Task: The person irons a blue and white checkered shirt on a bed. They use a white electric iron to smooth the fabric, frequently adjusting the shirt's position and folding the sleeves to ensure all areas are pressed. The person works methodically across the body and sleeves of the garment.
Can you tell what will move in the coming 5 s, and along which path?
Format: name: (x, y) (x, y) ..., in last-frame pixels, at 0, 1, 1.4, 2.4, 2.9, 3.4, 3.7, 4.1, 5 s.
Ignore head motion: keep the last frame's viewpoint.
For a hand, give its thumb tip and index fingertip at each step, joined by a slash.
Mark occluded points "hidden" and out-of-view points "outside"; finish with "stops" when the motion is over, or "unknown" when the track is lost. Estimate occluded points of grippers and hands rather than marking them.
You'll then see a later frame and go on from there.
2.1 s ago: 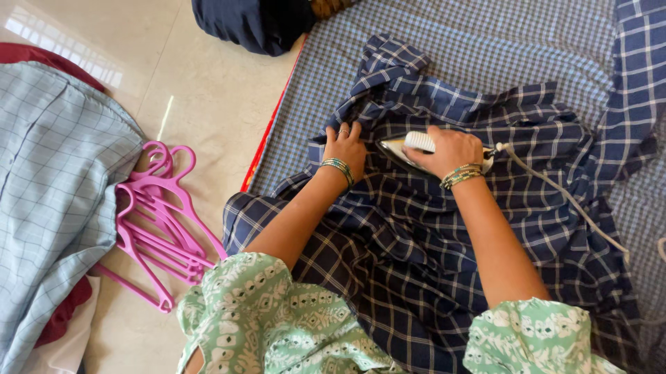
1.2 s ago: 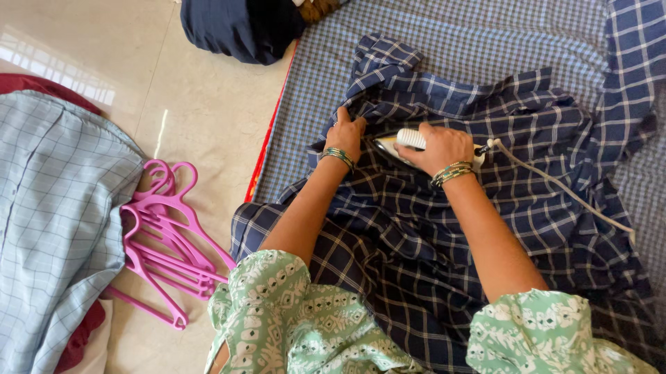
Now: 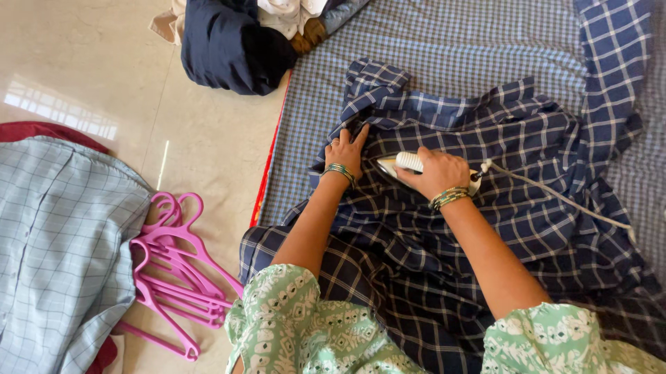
white electric iron: (425, 171) (422, 181) (421, 165) (430, 160) (499, 150) (437, 169) (423, 159) (473, 150) (490, 187)
navy and white checkered shirt: (437, 223) (434, 220) (436, 220) (439, 217) (448, 213) (442, 219) stops
left hand: (355, 169)/(364, 125) (349, 133)/(353, 123) (357, 133)/(363, 124) (362, 146)/(370, 119) (403, 216)/(414, 205) (393, 234)/(399, 228) (382, 239)/(385, 232) (379, 191)/(365, 194) (407, 178)/(406, 153)
right hand: (395, 167)/(423, 159) (394, 178)/(422, 172) (395, 157)/(425, 157) (403, 155)/(435, 147) (472, 143)/(506, 142) (410, 167)/(439, 159) (397, 155)/(429, 146) (447, 149)/(477, 144) (506, 157)/(521, 173)

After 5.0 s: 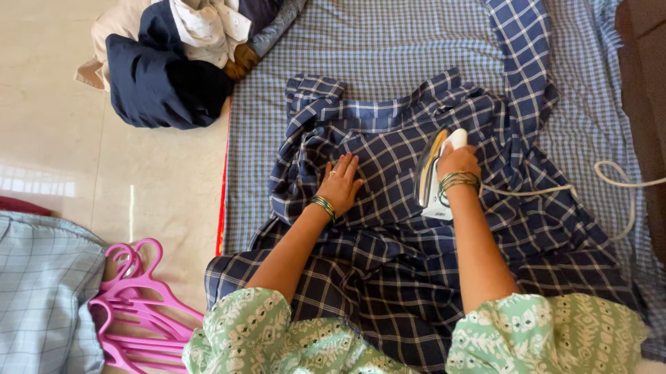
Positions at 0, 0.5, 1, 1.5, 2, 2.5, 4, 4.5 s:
white electric iron: (441, 173) (421, 161) (408, 154) (411, 147) (425, 131) (430, 117) (459, 125) (411, 145)
navy and white checkered shirt: (401, 213) (401, 213) (401, 213) (401, 213) (408, 201) (422, 202) stops
left hand: (361, 180)/(356, 156) (361, 176)/(355, 159) (421, 153)/(412, 136) (428, 145)/(420, 134) (445, 128)/(438, 115) (453, 109)/(443, 101) (484, 122)/(477, 108) (429, 140)/(419, 125)
right hand: (448, 143)/(466, 155) (459, 134)/(449, 139) (492, 155)/(498, 142) (480, 92)/(483, 77) (492, 60)/(486, 57) (544, 192)/(538, 188) (523, 186)/(515, 184) (524, 183)/(516, 182)

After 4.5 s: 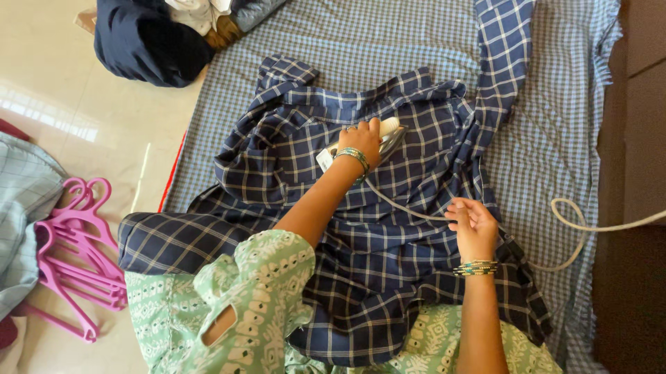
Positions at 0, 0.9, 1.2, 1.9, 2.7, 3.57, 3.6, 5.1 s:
white electric iron: (362, 143) (408, 136) (404, 156) (408, 118) (334, 160) (626, 226) (628, 219) (565, 185)
navy and white checkered shirt: (354, 203) (354, 203) (354, 203) (354, 203) (354, 203) (354, 203) (354, 203) (340, 214)
left hand: (381, 142)/(373, 125) (430, 137)/(427, 121) (421, 157)/(420, 139) (425, 123)/(425, 105) (354, 152)/(342, 133) (419, 239)/(429, 216) (415, 240)/(425, 221) (321, 188)/(314, 177)
right hand: (459, 202)/(454, 200) (451, 199)/(447, 196) (453, 202)/(449, 200) (449, 204)/(445, 203) (437, 203)/(435, 198) (583, 231)/(607, 223) (583, 223)/(608, 215) (476, 236)/(496, 211)

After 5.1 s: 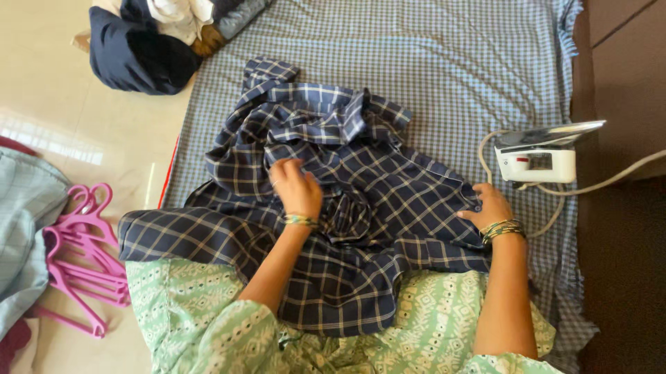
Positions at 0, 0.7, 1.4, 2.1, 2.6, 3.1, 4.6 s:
navy and white checkered shirt: (328, 203) (303, 181) (148, 179) (276, 151) (316, 157) (318, 169) (322, 155)
left hand: (308, 179)/(300, 169) (358, 122)/(334, 97) (70, 47)/(40, 51) (286, 40)/(254, 12) (375, 200)/(375, 169) (357, 272)/(369, 256) (363, 207)/(370, 182)
right hand: (459, 215)/(477, 190) (408, 204)/(404, 207) (187, 349)/(187, 329) (397, 230)/(405, 209) (458, 220)/(477, 209) (494, 232)/(500, 233) (444, 189)/(435, 175)

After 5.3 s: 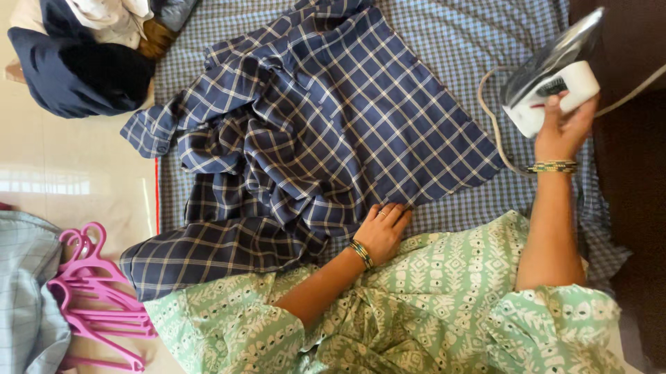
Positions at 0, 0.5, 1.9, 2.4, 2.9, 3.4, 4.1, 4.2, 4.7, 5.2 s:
white electric iron: (553, 83) (439, 164) (384, 207) (374, 174) (413, 113) (410, 144) (423, 117) (427, 134) (446, 125) (458, 181)
navy and white checkered shirt: (317, 140) (317, 140) (298, 144) (306, 133) stops
left hand: (400, 234)/(408, 211) (330, 138)/(319, 125) (338, 167)/(338, 148) (357, 176)/(339, 149) (366, 179)/(359, 150) (366, 178)/(357, 150) (361, 178)/(359, 150) (359, 179)/(358, 150) (361, 174)/(357, 144) (361, 172)/(352, 142)
right hand: (550, 102)/(568, 94) (444, 142)/(462, 136) (387, 189)/(408, 186) (368, 157)/(391, 151) (414, 89)/(442, 88) (423, 113)/(429, 125) (432, 84)/(445, 94) (436, 104)/(451, 114) (457, 95)/(475, 107) (471, 153)/(479, 163)

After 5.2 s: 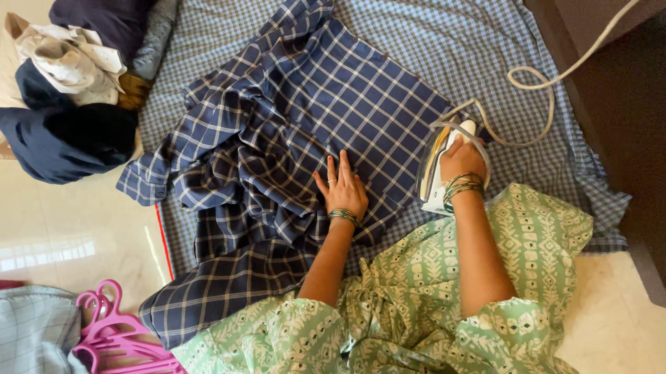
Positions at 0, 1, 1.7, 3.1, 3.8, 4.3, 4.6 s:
white electric iron: (447, 164) (493, 147) (505, 163) (456, 159) (449, 136) (444, 125) (430, 145)
left hand: (356, 177)/(341, 151) (355, 178)/(342, 152) (358, 180)/(345, 154) (396, 240)/(409, 217) (399, 235)/(398, 224) stops
right hand: (457, 136)/(468, 143) (488, 127)/(501, 125) (499, 160)/(503, 143) (439, 157)/(458, 141) (444, 107)/(465, 114) (443, 91)/(456, 97) (427, 113)/(442, 116)

